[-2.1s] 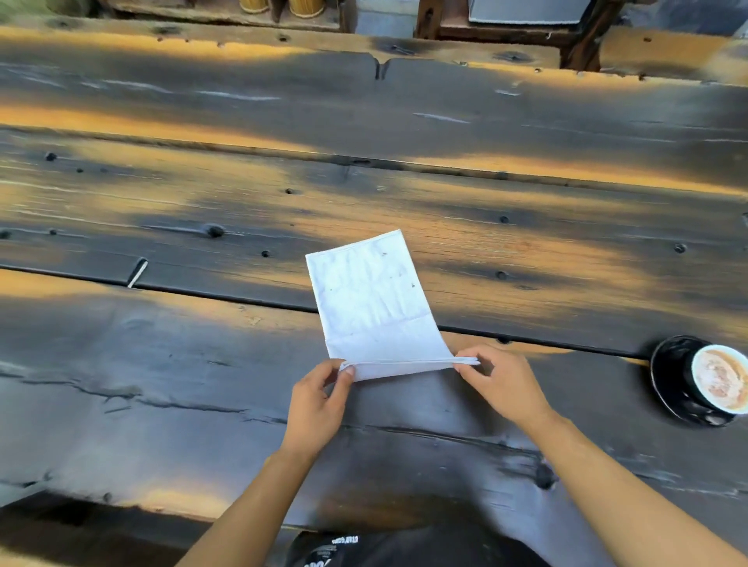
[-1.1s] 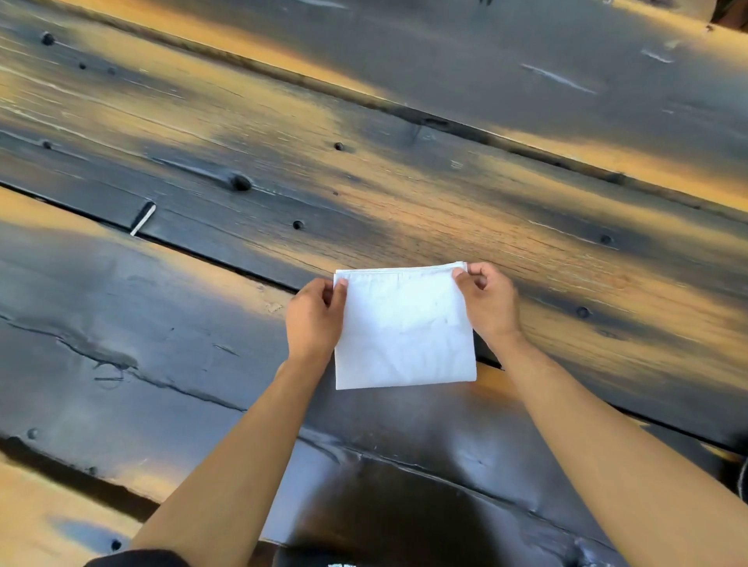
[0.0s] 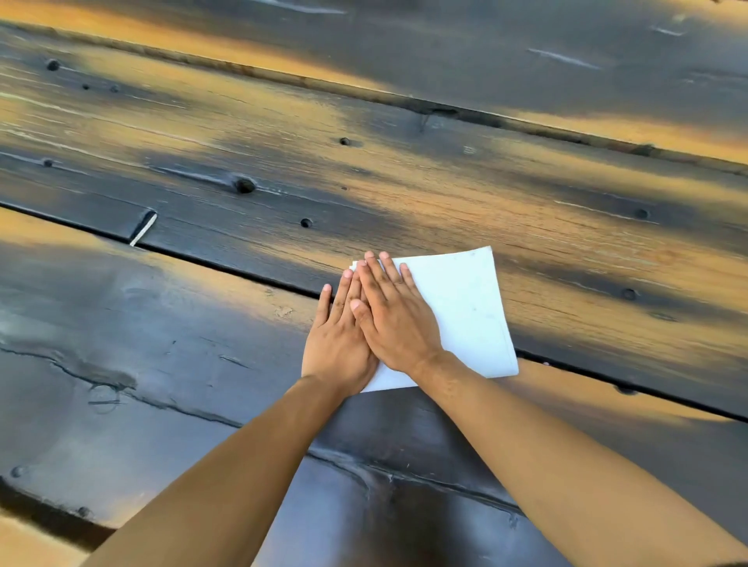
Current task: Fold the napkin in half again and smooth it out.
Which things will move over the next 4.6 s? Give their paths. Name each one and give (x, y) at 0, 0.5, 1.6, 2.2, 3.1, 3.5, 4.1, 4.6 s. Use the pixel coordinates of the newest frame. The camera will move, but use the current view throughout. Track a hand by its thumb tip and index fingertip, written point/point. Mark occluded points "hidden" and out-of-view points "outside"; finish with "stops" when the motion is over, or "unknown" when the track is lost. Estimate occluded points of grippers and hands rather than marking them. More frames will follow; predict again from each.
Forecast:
left hand: (378, 327)/(365, 279) (377, 318)/(362, 277) (378, 319)/(365, 276) (366, 360)/(358, 317) (367, 356)/(356, 316) (368, 358)/(357, 316) (404, 319)/(380, 269) (408, 322)/(386, 269)
right hand: (358, 300)/(368, 264) (428, 296)/(445, 252) (431, 301)/(447, 255) (367, 337)/(373, 297) (381, 326)/(391, 286) (443, 338)/(460, 290) (438, 308)/(452, 264) (439, 310)/(452, 263)

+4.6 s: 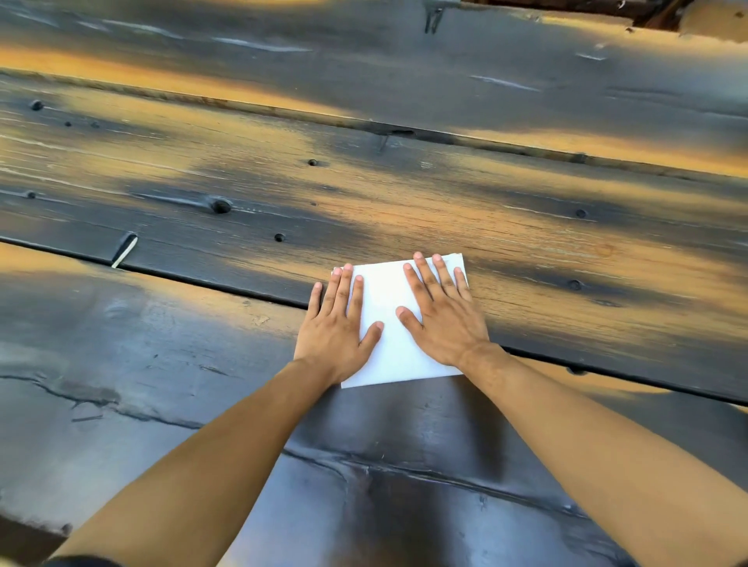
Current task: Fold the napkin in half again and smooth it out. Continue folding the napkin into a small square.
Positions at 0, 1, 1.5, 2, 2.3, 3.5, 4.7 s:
white cloth napkin: (403, 320) (406, 323) (405, 322) (412, 339) (412, 342) (409, 343) (401, 351)
left hand: (376, 322)/(354, 275) (344, 394)/(339, 380) (343, 381)/(337, 380) (334, 362)/(336, 367) (328, 336)/(331, 341) (337, 324)/(325, 304) (425, 379)/(396, 315)
right hand: (404, 308)/(415, 266) (485, 378)/(474, 355) (480, 373)/(476, 367) (493, 357)/(489, 358) (494, 338)/(493, 328) (473, 310)/(471, 292) (449, 358)/(454, 316)

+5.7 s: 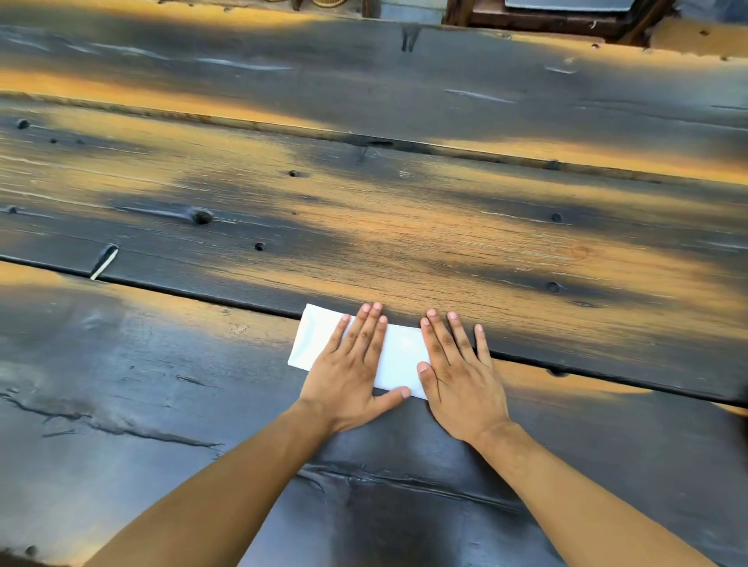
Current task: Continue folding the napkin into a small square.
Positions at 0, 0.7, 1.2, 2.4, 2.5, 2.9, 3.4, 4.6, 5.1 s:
white cloth napkin: (383, 355) (375, 353) (370, 353) (344, 365) (341, 366) (325, 383) (317, 374) (309, 351) (309, 356)
left hand: (406, 386)/(379, 316) (351, 357)/(330, 307) (357, 360)/(346, 315) (348, 418)/(357, 400) (339, 417)/(349, 398) (306, 433)/(320, 415) (301, 405)/(300, 410) (282, 333)/(271, 361) (257, 364)/(224, 340)
right hand: (426, 363)/(432, 321) (428, 358)/(433, 315) (388, 369)/(398, 325) (405, 413)/(419, 385) (422, 424)/(410, 377) (370, 415)/(362, 407) (341, 391)/(344, 377) (318, 325)/(338, 304) (278, 353)/(282, 310)

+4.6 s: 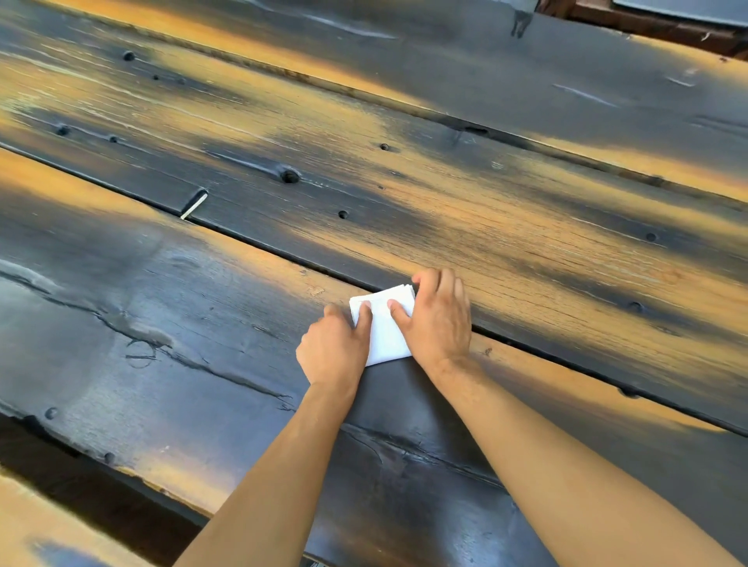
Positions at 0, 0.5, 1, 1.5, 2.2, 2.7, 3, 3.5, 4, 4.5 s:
white cloth napkin: (383, 325) (381, 329) (381, 328) (382, 329) (410, 376) (469, 444) (622, 496) outside outside outside
left hand: (361, 302)/(343, 328) (330, 328)/(300, 299) (329, 328)/(301, 300) (330, 328)/(302, 300) (392, 377)/(388, 390) (446, 427)/(443, 427) (578, 477)/(573, 473) (716, 478)/(712, 465) (696, 448)/(700, 436) (692, 501)/(693, 512)
right hand: (396, 302)/(419, 285) (353, 321)/(359, 281) (354, 321)/(364, 279) (352, 325)/(361, 285) (436, 382)/(443, 377) (497, 458)/(505, 470) (639, 513)/(631, 504) outside outside outside

